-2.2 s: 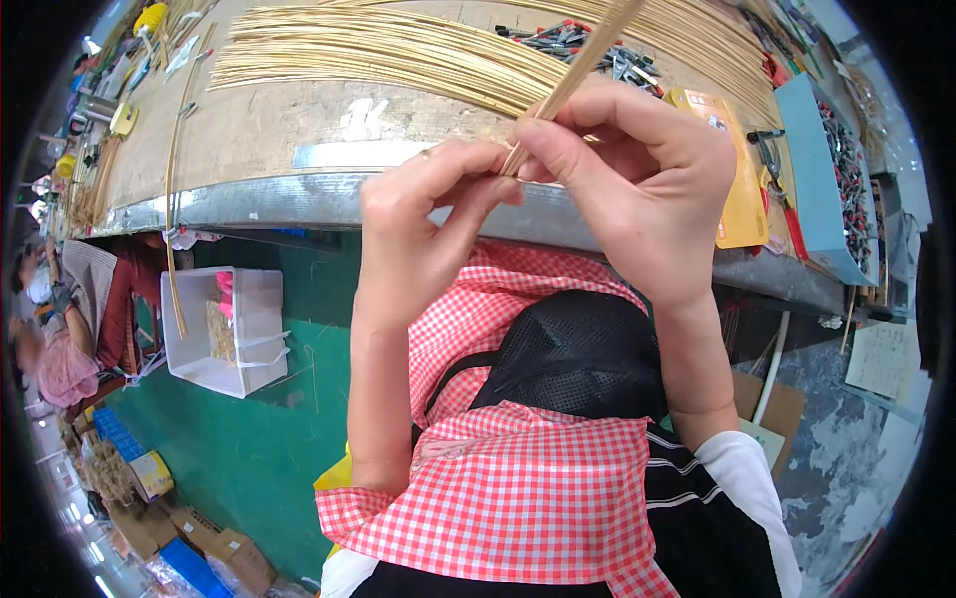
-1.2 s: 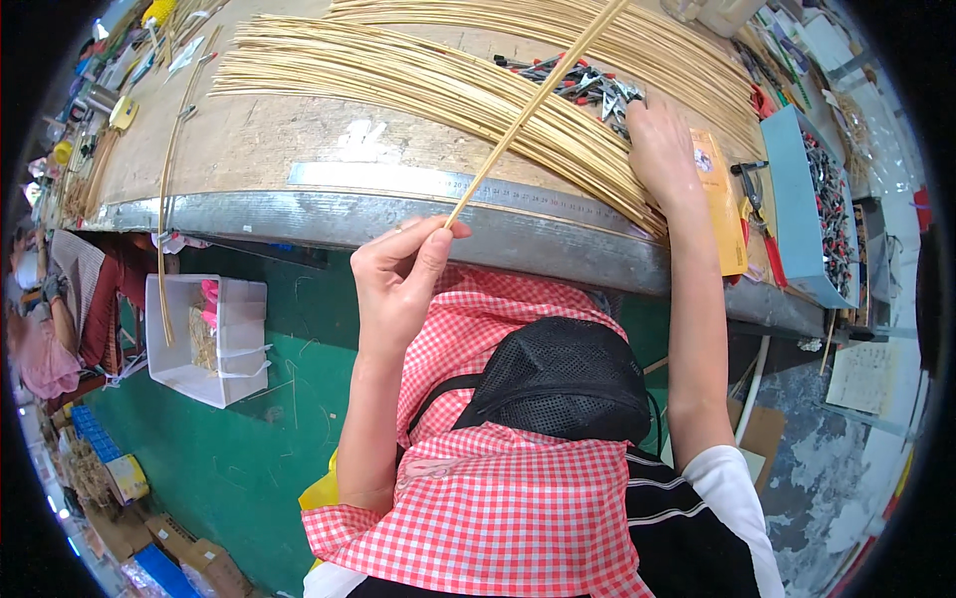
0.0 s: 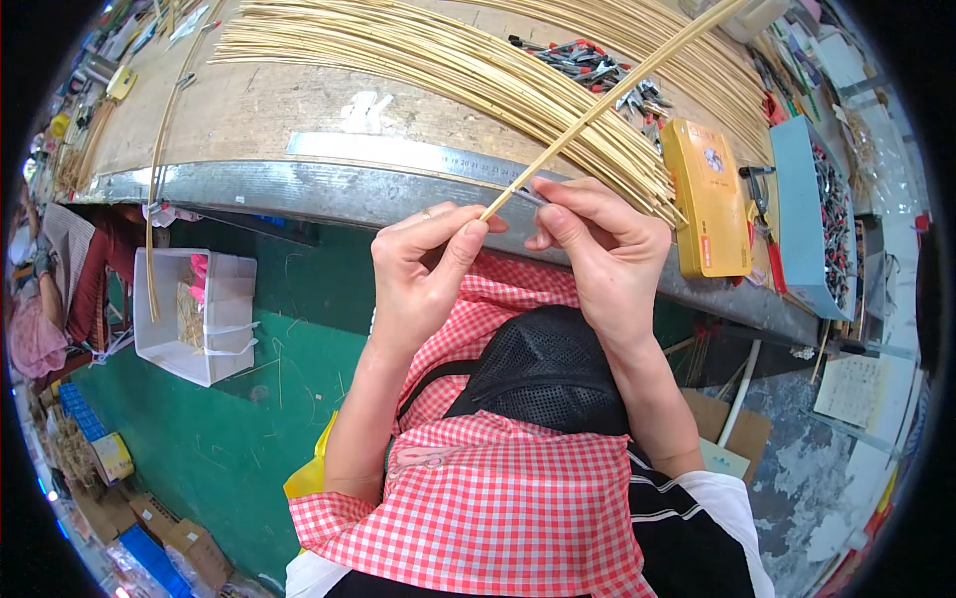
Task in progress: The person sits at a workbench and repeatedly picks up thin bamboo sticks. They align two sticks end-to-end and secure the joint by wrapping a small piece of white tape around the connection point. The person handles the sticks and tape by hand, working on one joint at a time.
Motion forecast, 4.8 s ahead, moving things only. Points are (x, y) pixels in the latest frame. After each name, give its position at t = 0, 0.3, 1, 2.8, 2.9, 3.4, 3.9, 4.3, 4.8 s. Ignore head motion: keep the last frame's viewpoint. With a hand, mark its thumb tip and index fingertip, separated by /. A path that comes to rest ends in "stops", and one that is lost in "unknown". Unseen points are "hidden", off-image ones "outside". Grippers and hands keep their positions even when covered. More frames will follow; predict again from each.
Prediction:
bundle of thin bamboo sticks: (505, 197) (503, 196) (544, 232) (561, 250) (559, 244) (492, 197) (479, 195) (486, 203) (505, 220)
small metal spring clip: (533, 191) (529, 196) (397, 285) hidden hidden hidden hidden (331, 311) (341, 314)
left hand: (485, 223)/(495, 219) (481, 224)/(490, 221) (462, 254)/(471, 199) (502, 266)/(509, 259) (500, 261)/(507, 258) (456, 218)/(464, 217) (445, 215)/(454, 213) (458, 216)/(467, 213) (481, 225)/(486, 215)
right hand: (545, 212)/(539, 191) (538, 220)/(532, 196) (486, 251)/(472, 239) (535, 262)/(528, 249) (534, 259)/(522, 244) (662, 117)/(655, 109) (669, 118)/(676, 118) (677, 124)/(687, 117) (541, 249)/(522, 229)

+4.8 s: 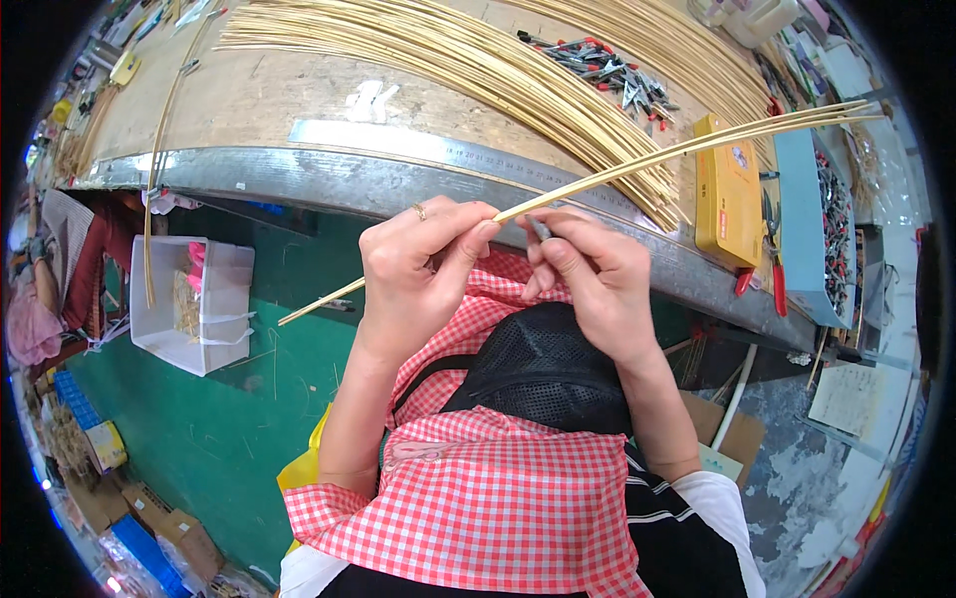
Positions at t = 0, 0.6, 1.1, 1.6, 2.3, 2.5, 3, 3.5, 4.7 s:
bundle of thin bamboo sticks: (508, 214) (509, 217) (558, 235) (538, 256) (525, 258) (531, 264) (461, 212) (478, 217) (498, 224)
small metal spring clip: (339, 305) (339, 304) hidden hidden hidden hidden hidden (330, 322) (311, 327)
small metal spring clip: (539, 229) (533, 226) (523, 276) hidden hidden hidden hidden hidden hidden
left hand: (484, 218)/(489, 208) (491, 223)/(493, 210) (469, 222)/(487, 213) (511, 267)/(522, 248) (507, 270)/(510, 250) (512, 268)/(528, 269) (452, 222)/(461, 223) (468, 222)/(477, 224) (487, 227)/(486, 221)
right hand: (543, 245)/(524, 224) (535, 240)/(522, 223) (605, 219)/(591, 209) (485, 286)/(480, 268) (588, 230)/(579, 218) (552, 255)/(542, 241) (650, 119)/(658, 124) (656, 118)/(668, 122) (529, 258)/(511, 227)

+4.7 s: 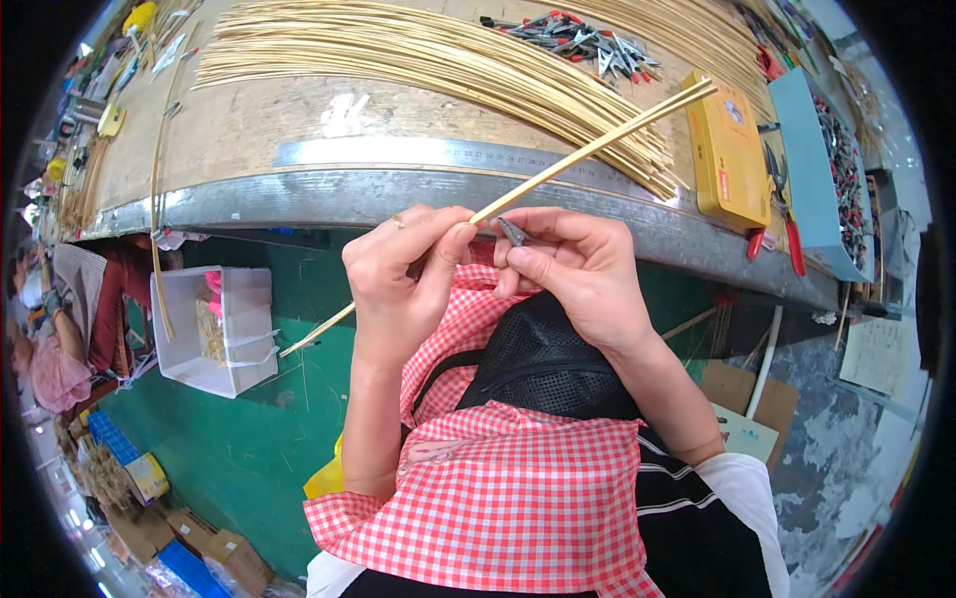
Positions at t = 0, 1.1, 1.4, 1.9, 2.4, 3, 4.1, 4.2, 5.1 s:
bundle of thin bamboo sticks: (478, 218) (487, 243) (599, 207) (513, 169) (132, 151) (154, 157) (146, 178) stops
small metal spring clip: (308, 344) (306, 336) (453, 289) (343, 234) (139, 245) hidden hidden hidden hidden
small metal spring clip: (511, 233) (521, 251) (638, 230) (820, 208) hidden hidden hidden hidden hidden
bundle of thin bamboo sticks: hidden hidden hidden hidden hidden hidden hidden outside (333, 188)
left hand: (468, 223)/(466, 217) (489, 245)/(493, 238) (376, 217)/(389, 194) (281, 239)/(279, 222) (135, 294)/(132, 293) (136, 284)/(132, 280) (213, 225)/(212, 205) (238, 217)/(235, 195) (360, 204)/(371, 183)
right hand: (516, 248)/(493, 220) (548, 230)/(539, 201) (729, 168)/(719, 155) (843, 197)/(832, 183) (788, 149)/(770, 129) (692, 47)/(684, 42) (726, 1)/outside (738, 6)/(743, 4) (540, 225)/(519, 202)

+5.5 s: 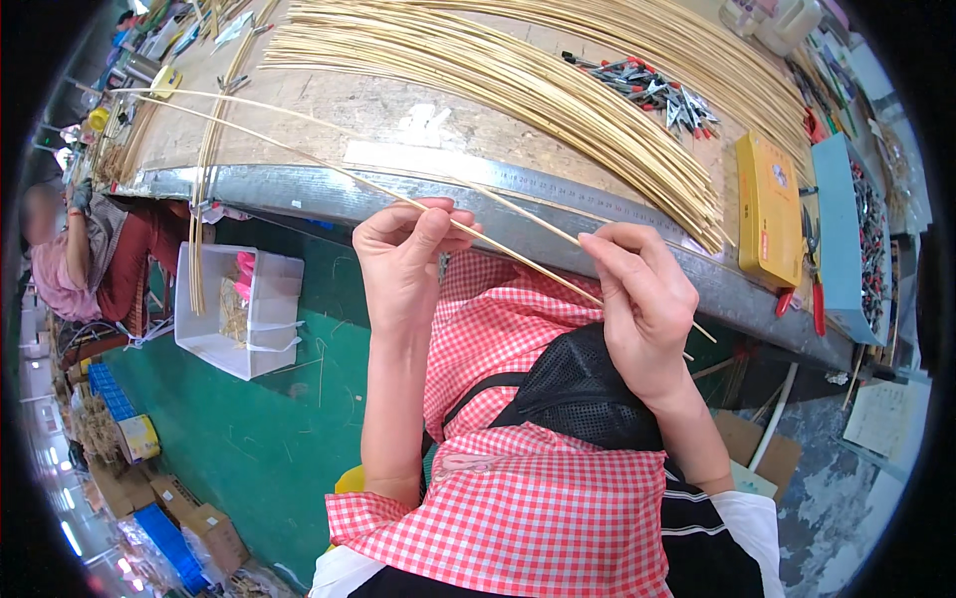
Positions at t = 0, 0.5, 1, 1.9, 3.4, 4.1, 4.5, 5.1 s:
bundle of thin bamboo sticks: (418, 194) (423, 213) (437, 220) (421, 213) (496, 156) (565, 126) (503, 133) (505, 185)
left hand: (435, 213)/(446, 207) (425, 217)/(436, 207) (426, 213)/(435, 213) (427, 207)/(435, 208) (519, 255)/(511, 211) (551, 191)/(551, 175) (469, 192)/(477, 175) (489, 215)/(505, 217)
right hand: (602, 269)/(593, 239) (585, 296)/(567, 258) (574, 298)/(559, 271) (665, 155)/(666, 154) (546, 227)/(543, 203) (578, 149)/(576, 135) (515, 135)/(518, 145) (695, 119)/(689, 103)

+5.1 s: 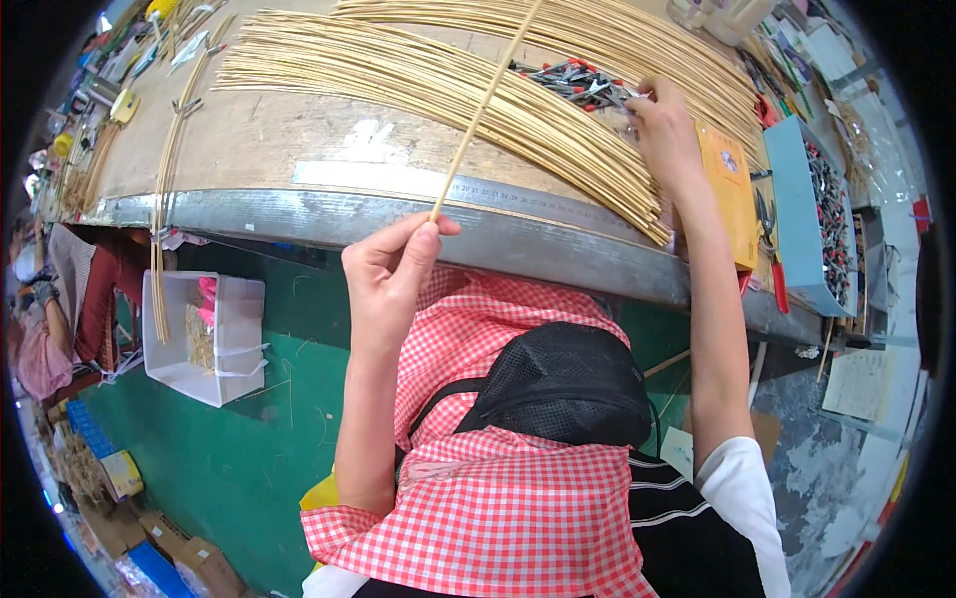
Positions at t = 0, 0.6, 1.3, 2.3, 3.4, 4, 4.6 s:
bundle of thin bamboo sticks: (444, 194) (512, 229) (515, 238) (528, 267) (492, 230) stops
small metal spring clip: (635, 94) (538, 234) (543, 233) hidden hidden hidden hidden
small metal spring clip: hidden hidden hidden hidden hidden (664, 126) (513, 244)
left hand: (429, 226)/(446, 226) (492, 259)/(503, 257) (496, 265)/(506, 260) (501, 288)/(507, 268) (469, 259)/(477, 268) (468, 249)/(473, 253) (476, 246)/(478, 248)
right hand: (637, 113)/(631, 97) (549, 250)/(535, 229) (549, 250)/(543, 232) (470, 306)/(459, 290) (619, 137)/(614, 125) (669, 136)/(670, 129) (520, 263)/(510, 241)

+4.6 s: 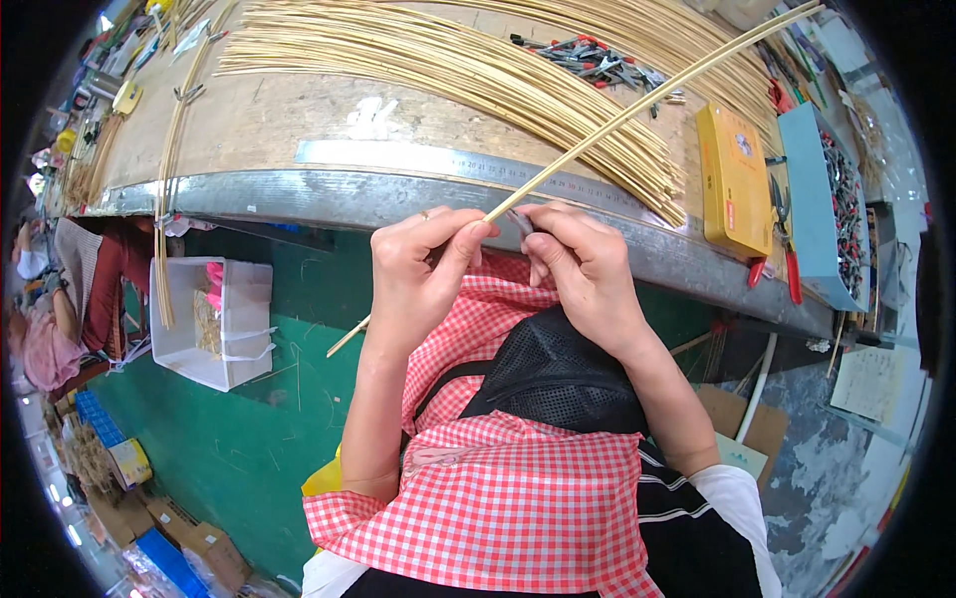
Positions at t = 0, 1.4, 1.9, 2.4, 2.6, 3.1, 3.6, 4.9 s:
bundle of thin bamboo sticks: (500, 209) (520, 255) (510, 256) (480, 224) (479, 225) (499, 230) (505, 240) (549, 183)
small metal spring clip: hidden (364, 318) (350, 341) (332, 346) (327, 347) (328, 347) (319, 346) (317, 250)
small metal spring clip: (523, 223) hidden hidden hidden hidden hidden hidden (641, 209)
small metal spring clip: hidden hidden hidden hidden hidden (515, 248) (522, 245) (788, 220)
left hand: (484, 225)/(486, 227) (502, 266)/(504, 253) (498, 263)/(505, 265) (468, 233)/(474, 237) (471, 233)/(474, 232) (484, 237)/(487, 234) (492, 246)/(495, 241) (252, 253)/(250, 243)
right hand: (530, 243)/(520, 220) (566, 242)/(564, 220) (587, 205)/(575, 195) (657, 104)/(669, 100) (649, 149)/(644, 133) (532, 274)/(530, 254) (534, 269)/(530, 252) (822, 206)/(805, 184)

